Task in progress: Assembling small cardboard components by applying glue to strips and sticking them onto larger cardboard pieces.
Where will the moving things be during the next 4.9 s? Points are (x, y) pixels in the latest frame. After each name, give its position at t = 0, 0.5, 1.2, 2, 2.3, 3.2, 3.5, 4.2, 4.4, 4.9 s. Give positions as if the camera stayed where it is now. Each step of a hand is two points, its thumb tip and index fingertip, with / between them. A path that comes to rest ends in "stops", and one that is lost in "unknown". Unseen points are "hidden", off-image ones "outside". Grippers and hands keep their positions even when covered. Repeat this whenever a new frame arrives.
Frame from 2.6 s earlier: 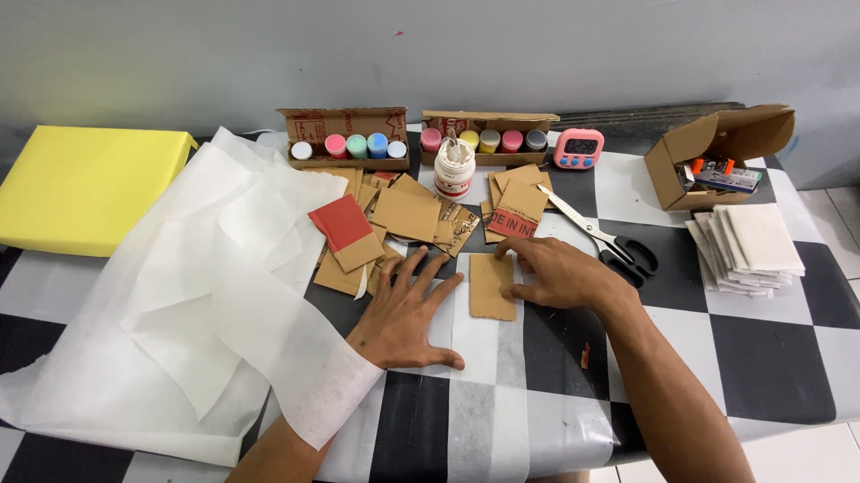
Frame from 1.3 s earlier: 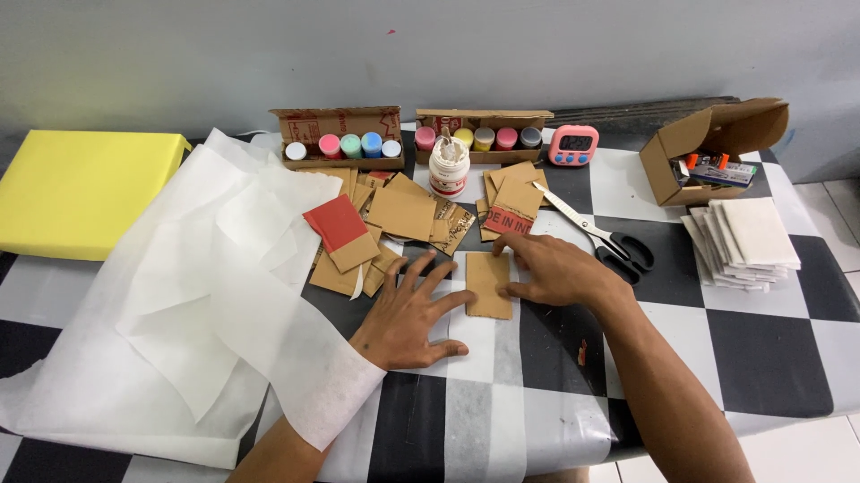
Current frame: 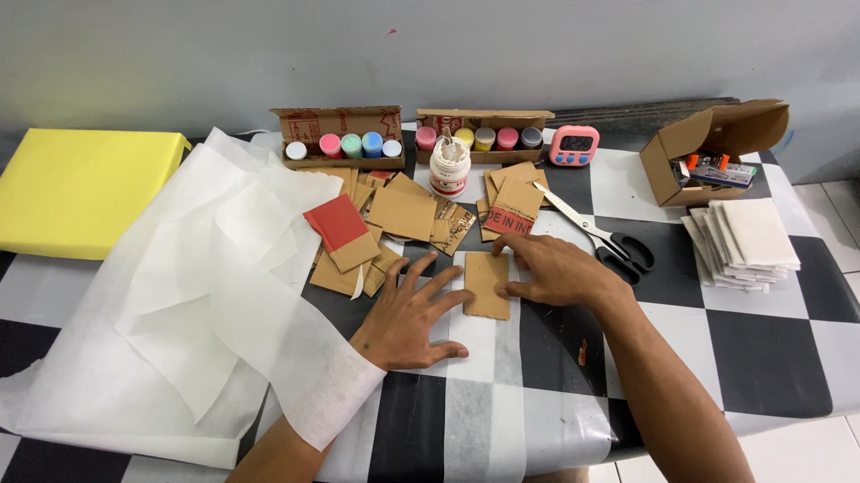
brown cardboard piece with black letters: (486, 284) (487, 285) (487, 285) (485, 269) (487, 251) (479, 266) (478, 279) stops
left hand: (474, 355)/(469, 296) (473, 354)/(469, 297) (475, 353)/(469, 296) (461, 331)/(466, 274) (458, 328)/(454, 273) (461, 338)/(447, 278) (462, 338)/(447, 276) stops
right hand: (507, 288)/(498, 253) (515, 251)/(513, 249) (517, 249)/(512, 249) (506, 251)/(505, 240) (512, 234)/(513, 223) (491, 293)/(488, 265) (493, 301)/(485, 274) (500, 269)/(486, 261) stops

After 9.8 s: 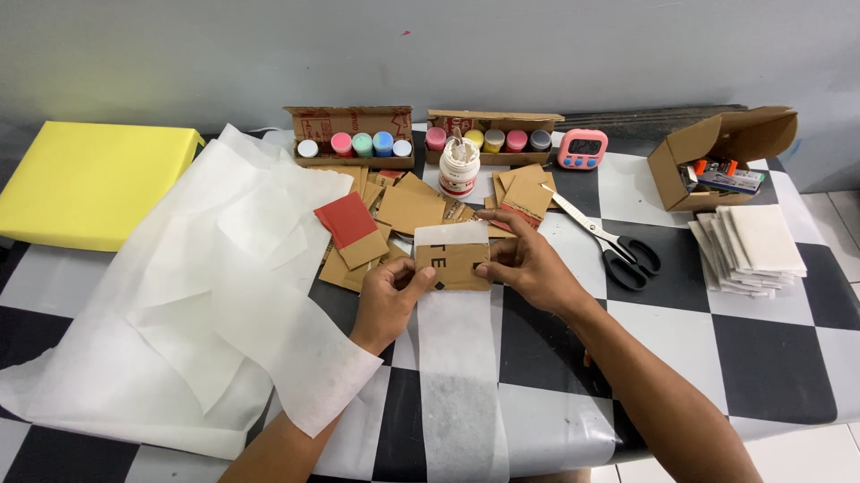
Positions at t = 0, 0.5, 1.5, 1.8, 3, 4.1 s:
brown cardboard piece with black letters: (451, 267) (452, 265) (408, 230) (407, 229) (428, 246) (432, 247)
long white fabric strip: (458, 360) (459, 359) (431, 346) (428, 348) (428, 362) (428, 363)
black-handled scissors: (605, 237) (605, 237) (610, 234) (620, 208) (494, 286) (483, 289)
left hand: (431, 269)/(427, 284) (432, 270)/(427, 284) (387, 236)/(387, 249) (385, 234)/(385, 249) (402, 245)/(403, 258) (408, 248)/(408, 256)
right hand: (477, 273)/(476, 214) (480, 270)/(479, 215) (638, 271)/(632, 239) (643, 240)/(637, 216) (521, 320)/(497, 278) (512, 317)/(493, 281)

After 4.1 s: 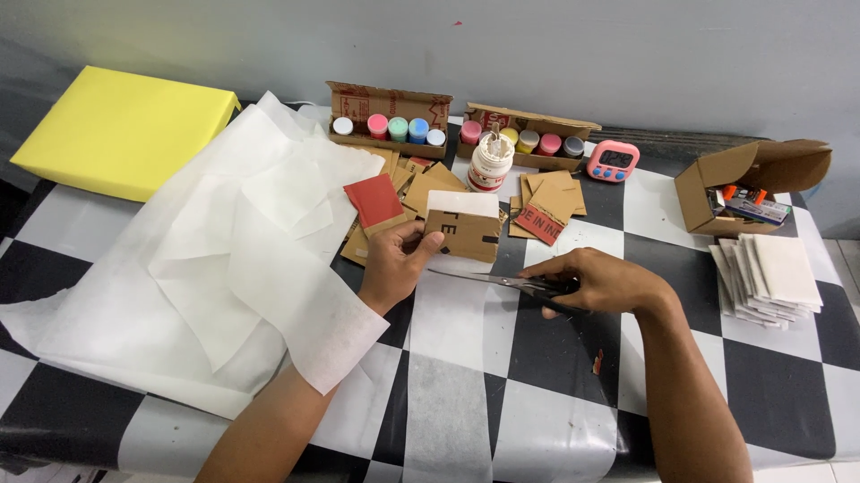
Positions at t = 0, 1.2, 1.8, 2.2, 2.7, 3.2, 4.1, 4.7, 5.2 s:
brown cardboard piece with black letters: (462, 236) (434, 205) (427, 198) (423, 196) (421, 197) (427, 204) stops
long white fabric strip: (447, 349) (439, 376) (439, 376) (439, 376) (436, 370) (397, 349) (396, 336) stops
small white fabric piece: hidden (426, 174) (416, 169) (411, 165) (409, 169) (417, 173) (421, 171) stops
black-handled scissors: (511, 282) (537, 275) (613, 249) (612, 250) (621, 253) stops
left hand: (438, 234)/(437, 243) (415, 206)/(417, 223) (408, 208)/(408, 218) (403, 206)/(402, 218) (403, 202)/(403, 225) (406, 208)/(405, 227) (416, 206)/(414, 219) (416, 209)/(415, 223) (409, 206)/(404, 222)
right hand: (537, 314)/(519, 276) (568, 295)/(543, 273) (681, 265)/(631, 232) (676, 259)/(644, 260) (458, 357)/(443, 342) (453, 322)/(431, 287) (452, 326)/(431, 284) (451, 327)/(431, 284) (450, 335)/(428, 283)

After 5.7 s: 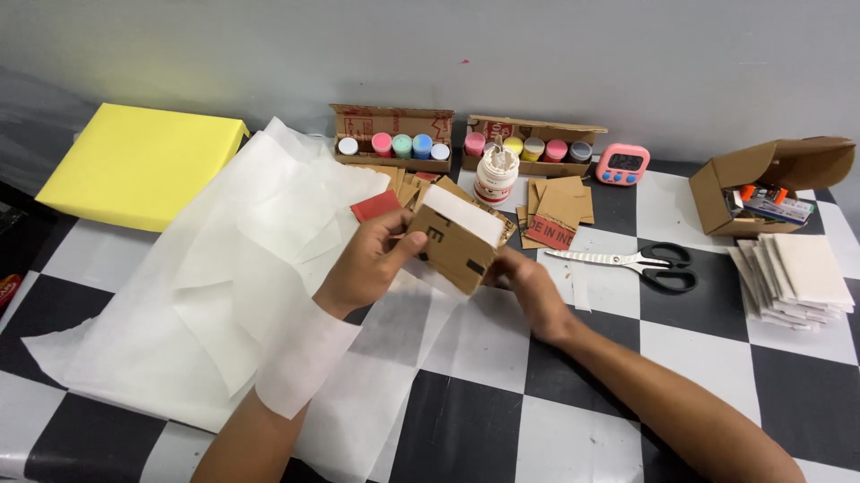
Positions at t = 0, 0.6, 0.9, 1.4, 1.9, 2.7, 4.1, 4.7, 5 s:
brown cardboard piece with black letters: (453, 248) (494, 268) (497, 276) (496, 283) (493, 283) (489, 284) (493, 288) (503, 311) (516, 342)
small white fabric piece: (465, 215) (524, 252) (530, 265) (533, 269) (529, 268) (526, 270) (530, 271) (531, 331) (549, 358)
left hand: (425, 229)/(433, 236) (462, 234)/(455, 215) (442, 239)/(447, 231) (492, 269)/(485, 248) (488, 268)/(477, 277) (484, 268)/(478, 270) (485, 271)/(480, 272) (501, 297)/(494, 307) (513, 325)/(496, 337)
right hand: (500, 276)/(480, 279) (497, 265)/(504, 257) (498, 272)/(505, 261) (504, 283)/(509, 268) (509, 281)/(510, 273) (507, 277)/(509, 268) (513, 277)/(514, 266) (583, 241)/(569, 223) (625, 227)/(607, 212)

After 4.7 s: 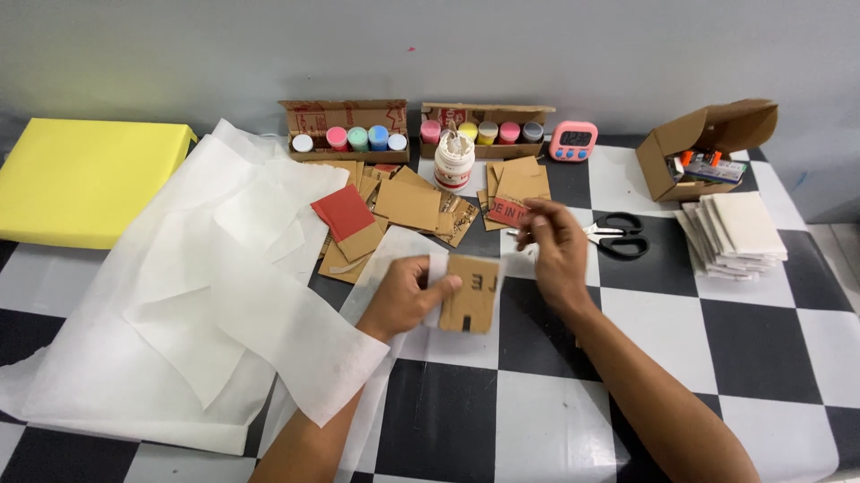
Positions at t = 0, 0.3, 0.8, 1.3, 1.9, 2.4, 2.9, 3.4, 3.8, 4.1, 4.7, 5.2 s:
brown cardboard piece with black letters: (469, 294) (482, 323) (482, 322) (482, 324) (483, 322) (479, 321) (482, 318) (466, 332) stops
small white fabric piece: (494, 309) (513, 334) (508, 335) (503, 332) (504, 330) (500, 330) (501, 328) (489, 349) stops
white glue jar: (454, 161) (454, 161) (454, 161) (454, 161) (454, 161) (452, 163) (451, 159) (473, 184) (452, 269) (455, 275) (455, 283) (445, 283)
small glue applicator stick: (454, 137) (454, 137) (454, 137) (454, 137) (454, 137) (454, 137) (451, 131) (475, 159) (443, 256) (458, 273) (463, 311) (448, 302)
left hand: (465, 280)/(459, 290) (479, 305)/(464, 319) (470, 312)/(455, 294) (464, 312)/(483, 285) (462, 311)/(484, 284) (463, 312)/(477, 287) (462, 308)/(479, 285) (457, 306)/(471, 284) (473, 294)/(441, 246) (471, 285)/(452, 245) (465, 294)/(432, 268) (441, 280)/(415, 278)
right hand: (538, 219)/(524, 203) (575, 201)/(557, 189) (528, 234)/(523, 214) (503, 233)/(496, 214) (501, 224)/(496, 207) (437, 187)/(465, 116) (442, 173)/(464, 109) (462, 208)/(493, 130) (458, 302)/(453, 224) (462, 287)/(446, 255) (492, 326)/(481, 329) (460, 319)/(459, 318)

